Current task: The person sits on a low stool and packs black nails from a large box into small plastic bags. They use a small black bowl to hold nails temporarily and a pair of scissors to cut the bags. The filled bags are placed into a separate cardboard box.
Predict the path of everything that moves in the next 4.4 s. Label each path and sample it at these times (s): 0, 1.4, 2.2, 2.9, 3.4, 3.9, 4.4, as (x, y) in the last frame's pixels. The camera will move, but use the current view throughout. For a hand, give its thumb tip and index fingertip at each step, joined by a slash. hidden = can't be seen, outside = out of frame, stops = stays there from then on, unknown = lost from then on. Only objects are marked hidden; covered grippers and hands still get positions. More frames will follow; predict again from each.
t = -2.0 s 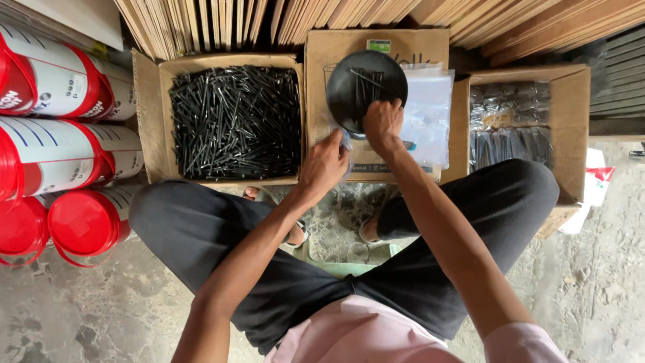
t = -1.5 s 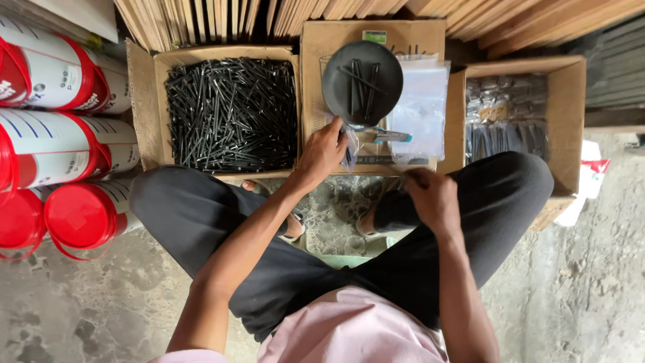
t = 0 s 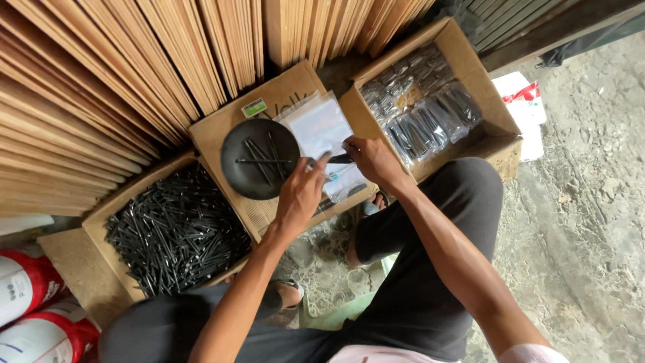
small clear plastic bag of nails: (322, 176) (308, 191) (321, 188) (321, 182) (321, 178) (317, 182) (315, 188)
black nail: (263, 160) (273, 160) (364, 186) (334, 171) (334, 167) hidden hidden
left hand: (319, 173)/(329, 155) (313, 191)/(314, 190) (311, 184)/(313, 180) (306, 182)/(308, 178) (302, 185)/(308, 179) (314, 188)/(317, 183) (312, 189)/(311, 188)
right hand: (347, 151)/(342, 149) (281, 154)/(283, 154) (389, 194)/(387, 190) (349, 169)/(351, 166) (349, 164)/(352, 162) (295, 149)/(296, 144) (271, 149)/(274, 148)

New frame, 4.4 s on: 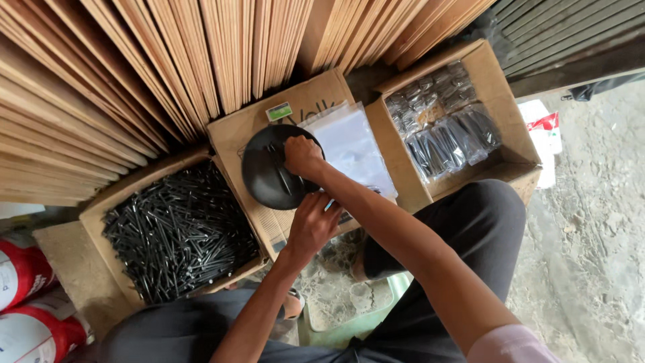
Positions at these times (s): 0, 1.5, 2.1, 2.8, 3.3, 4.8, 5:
small clear plastic bag of nails: (345, 205) (358, 191) (356, 193) (343, 199) (342, 201) (356, 195) (353, 197)
black nail: (285, 156) (378, 185) (372, 185) hidden hidden hidden hidden
black nail: hidden (303, 163) (303, 163) (303, 163) (294, 163) (376, 190) hidden
right hand: (292, 156)/(294, 155) (389, 190)/(388, 186) (384, 186)/(383, 181) (314, 164)/(314, 165) (290, 154)/(293, 157) (385, 190)/(383, 183) (373, 177)/(368, 169)

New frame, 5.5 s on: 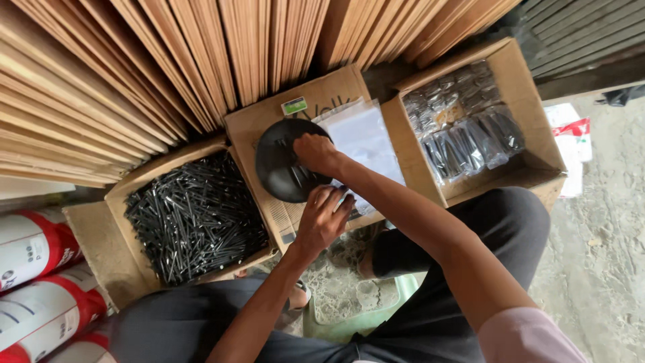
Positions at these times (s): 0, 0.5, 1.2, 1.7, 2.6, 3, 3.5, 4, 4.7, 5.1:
small clear plastic bag of nails: (348, 197) (348, 207) (328, 224) (309, 241) (310, 238) (305, 237) (306, 234) (301, 229) (302, 224) (302, 233)
black nail: (301, 164) (299, 161) (354, 171) (325, 221) (324, 227) (331, 228) (328, 212) hidden hidden hidden
black nail: hidden hidden hidden hidden (292, 173) (292, 173) (292, 173) (292, 173) (307, 176) (337, 223)
left hand: (353, 205)/(352, 197) (352, 210)/(353, 205) (320, 236)/(325, 228) (299, 245)/(301, 239) (292, 243)/(293, 240) stops
right hand: (300, 156)/(303, 152) (295, 165)/(302, 156) (355, 188)/(356, 180) (342, 230)/(339, 219) (336, 227)/(330, 216) (337, 221)/(337, 214) (326, 221)/(325, 211) (311, 196)/(313, 186) (315, 172)/(319, 169) (352, 215)/(350, 205)

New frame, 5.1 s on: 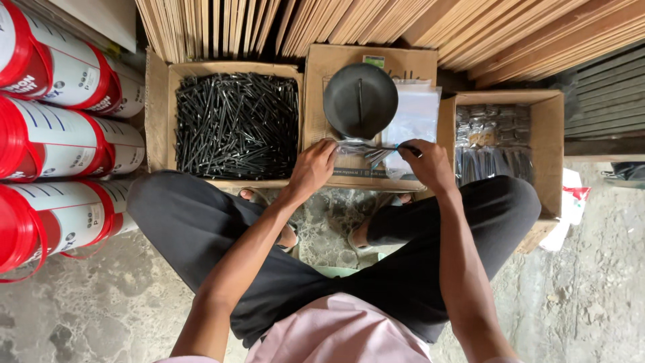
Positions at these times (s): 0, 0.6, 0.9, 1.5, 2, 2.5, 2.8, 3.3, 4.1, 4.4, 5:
black nail: (388, 148) (370, 144) hidden hidden hidden hidden hidden hidden hidden hidden hidden
black nail: (360, 101) (360, 101) (360, 101) (369, 100) (381, 143) (369, 139) hidden hidden hidden hidden hidden
left hand: (339, 149)/(338, 149) (337, 146)/(336, 146) (336, 147)/(335, 146) (333, 147)/(334, 144) (333, 147)/(334, 145) (333, 148)/(334, 145) (339, 148)/(330, 152) (334, 149)/(328, 140) (335, 144)/(330, 135) (335, 145)/(335, 142) (332, 142)/(333, 132)
right hand: (400, 151)/(399, 145) (383, 145)/(380, 140) (370, 116)/(373, 111) (380, 108)/(383, 109) (396, 146)/(394, 143) (383, 138)/(379, 136) (367, 140)/(362, 143) (367, 148)/(369, 140) (367, 149)/(371, 145) (367, 148)/(371, 148) (370, 153)/(373, 146)

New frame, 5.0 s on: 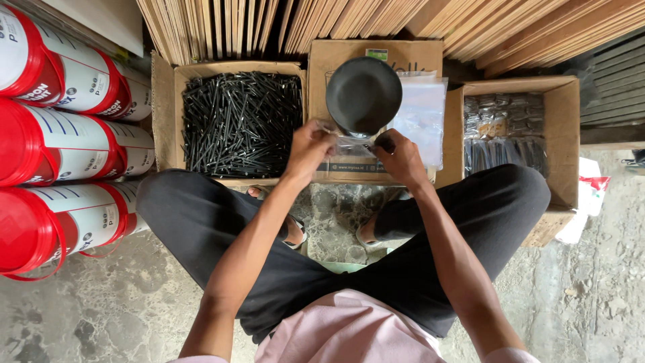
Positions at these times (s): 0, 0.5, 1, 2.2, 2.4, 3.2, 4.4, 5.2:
left hand: (335, 139)/(335, 129) (343, 143)/(348, 141) (339, 144)/(340, 145) (327, 141)/(325, 137) (334, 148)/(334, 145) (327, 163)/(332, 146) (329, 154)/(335, 145) (324, 154)/(331, 141)
right hand: (374, 149)/(377, 142) (376, 148)/(377, 142) (373, 151)/(376, 141) (377, 151)/(375, 147) (385, 150)/(389, 152) (372, 152)/(375, 152) (372, 153)/(371, 146) (382, 152)/(376, 146)

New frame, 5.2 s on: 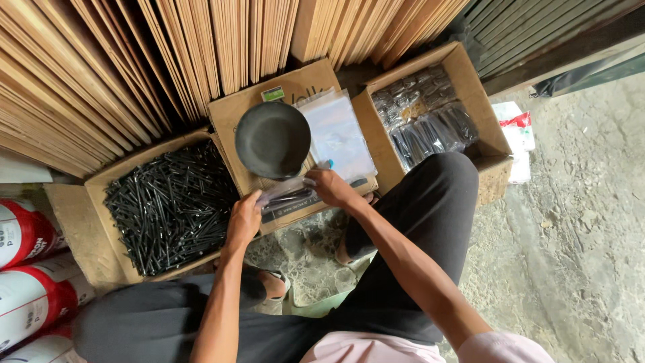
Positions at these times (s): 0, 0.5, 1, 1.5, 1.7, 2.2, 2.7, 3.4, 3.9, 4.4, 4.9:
small clear plastic bag of nails: (285, 195) (341, 164) (350, 169) (354, 172) (354, 172) (358, 171) (365, 157) (372, 138) (375, 139) (375, 145) (365, 137)
left hand: (258, 208)/(260, 192) (314, 175)/(321, 171) (324, 170)/(328, 155) (338, 176)/(337, 174) (337, 179)/(335, 173) (339, 171)/(336, 171) (352, 181)/(343, 165) (368, 168)/(360, 169) (377, 176)/(359, 179) (358, 151)/(350, 123) (373, 110)/(362, 114)
right hand: (309, 185)/(302, 182) (356, 148)/(358, 149) (365, 153)/(365, 160) (363, 154)/(367, 161) (363, 154)/(366, 159) (367, 156)/(368, 154) (375, 138)/(373, 134) (370, 140)/(367, 137) (374, 133)/(370, 132) (368, 140)/(369, 145) (352, 149)/(356, 137)

